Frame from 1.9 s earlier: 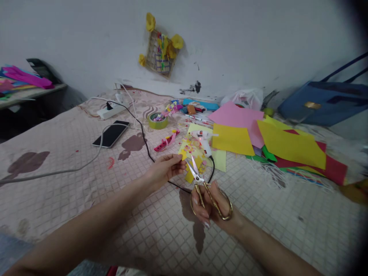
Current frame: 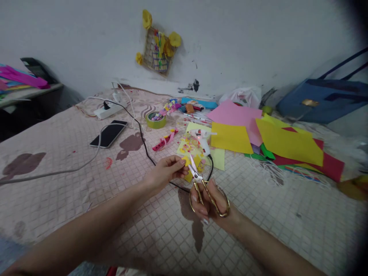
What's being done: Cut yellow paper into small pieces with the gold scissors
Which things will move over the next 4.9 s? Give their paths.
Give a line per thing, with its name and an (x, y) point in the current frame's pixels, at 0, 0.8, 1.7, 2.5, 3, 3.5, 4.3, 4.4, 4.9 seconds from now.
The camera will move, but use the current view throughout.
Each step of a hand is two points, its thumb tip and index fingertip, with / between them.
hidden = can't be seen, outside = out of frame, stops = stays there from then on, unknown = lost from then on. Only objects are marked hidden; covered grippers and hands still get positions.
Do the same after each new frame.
gold-handled scissors: (198, 179) (197, 182) (216, 165) (214, 165) (218, 163) (229, 160) (215, 166) stops
small rounded yellow paper piece: (186, 160) (186, 161) (177, 159) hidden hidden (179, 160) stops
small folded yellow paper square: hidden hidden (188, 164) (187, 162) (199, 175) (205, 170) (198, 179) stops
left hand: (187, 163)/(185, 167) (187, 162)/(185, 166) (177, 159)/(176, 164) (184, 165)/(184, 164) (198, 178)/(193, 175) (174, 154)/(180, 142) (201, 183)/(197, 178) (202, 185)/(197, 176) (202, 183)/(198, 181)
right hand: (212, 177)/(196, 200) (202, 185)/(196, 203) (220, 167)/(212, 181) (214, 168)/(209, 181) (203, 175)/(209, 174) (212, 169)/(218, 169) (202, 180)/(207, 177) stops

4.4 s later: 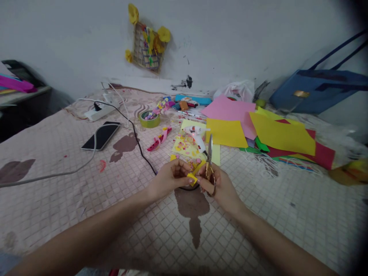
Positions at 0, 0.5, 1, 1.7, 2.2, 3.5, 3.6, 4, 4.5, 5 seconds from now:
left hand: (197, 182)/(191, 173) (196, 181)/(193, 178) (195, 178)/(192, 182) (195, 182)/(193, 186) (196, 180)/(192, 184) (197, 184)/(193, 189) (195, 178)/(192, 185) (194, 178)/(190, 183) (195, 180)/(188, 185) (196, 182)/(190, 187)

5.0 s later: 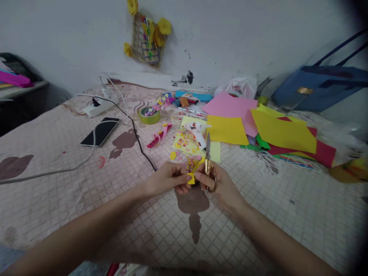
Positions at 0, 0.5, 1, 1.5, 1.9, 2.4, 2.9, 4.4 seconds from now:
gold-handled scissors: (208, 161) (207, 160) (200, 173) (195, 178) (195, 179) (195, 179) (195, 179) (207, 161)
small folded yellow paper square: (191, 179) (190, 172) (182, 159) (180, 157) (181, 158) (181, 158) (181, 158) (191, 180)
left hand: (196, 179)/(190, 184) (193, 173)/(188, 177) (184, 159)/(180, 163) (183, 157)/(178, 162) (183, 158)/(179, 162) (183, 158)/(179, 161) (182, 158)/(179, 162) (193, 178)/(190, 181)
right hand: (196, 174)/(200, 174) (195, 175)/(200, 175) (197, 176)/(201, 191) (192, 184)/(200, 196) (191, 185)/(199, 195) (191, 184)/(199, 196) (190, 185)/(198, 197) (194, 176)/(199, 174)

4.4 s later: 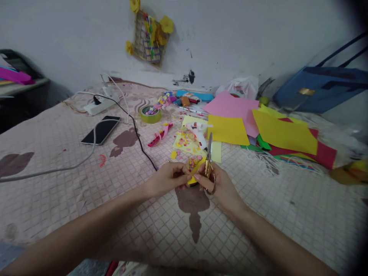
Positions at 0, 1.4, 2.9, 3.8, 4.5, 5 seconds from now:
gold-handled scissors: (209, 161) (213, 163) (220, 162) (214, 162) (203, 174) (208, 170)
small folded yellow paper square: (192, 179) (195, 175) (201, 171) (196, 172) (184, 158) (186, 162)
left hand: (195, 178)/(191, 181) (182, 169)/(187, 166) (184, 167)/(188, 166) (196, 171)/(193, 176) (183, 155)/(181, 162) (186, 159)/(183, 164)
right hand: (195, 175)/(200, 174) (201, 174)/(205, 172) (207, 171)/(210, 172) (200, 173)/(205, 174) (215, 179)/(197, 196) (207, 180)/(203, 191)

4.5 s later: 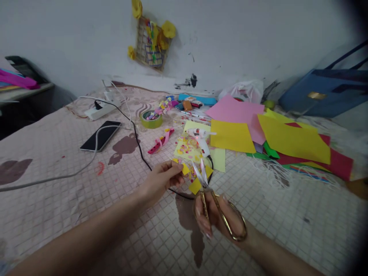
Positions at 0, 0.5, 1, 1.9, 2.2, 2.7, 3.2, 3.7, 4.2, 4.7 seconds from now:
gold-handled scissors: (206, 189) (211, 184) (219, 175) (212, 168) (214, 172) (218, 171) (220, 169) (217, 171) (217, 171) (211, 175)
small folded yellow paper square: (185, 169) (187, 174) (198, 191) (196, 188) (199, 188) (201, 186) (202, 185) (198, 184) (198, 192) (191, 175)
left hand: (185, 166)/(182, 173) (188, 170)/(185, 176) (191, 173)/(195, 190) (190, 178)/(189, 177) (176, 167)/(177, 162) (172, 161)/(175, 163) (180, 163)/(178, 161) (199, 184)/(196, 190) (201, 191)/(198, 193) (192, 173)/(189, 175)
right hand: (220, 196)/(199, 214) (211, 196)/(206, 207) (203, 193)/(208, 191) (201, 184)/(207, 183) (203, 189)/(209, 188) (206, 185)/(210, 184) (208, 183)/(210, 182) (204, 186)/(207, 186) (204, 186)/(207, 187) (214, 182)/(202, 194)

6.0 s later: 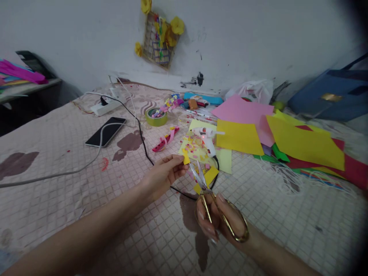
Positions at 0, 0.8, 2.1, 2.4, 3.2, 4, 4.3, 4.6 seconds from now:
gold-handled scissors: (206, 191) (206, 190) (206, 188) (206, 188) hidden (235, 169) (230, 172) (227, 173)
small folded yellow paper square: (186, 158) (186, 158) (194, 168) (193, 167) (193, 168) (195, 178) (195, 174) (193, 171)
left hand: (183, 159)/(183, 160) (184, 159)/(185, 161) (194, 168)/(191, 171) (194, 168)/(189, 170) (195, 168)/(190, 171) (195, 174)/(192, 182) (193, 172)/(192, 180) (190, 171)/(189, 175)

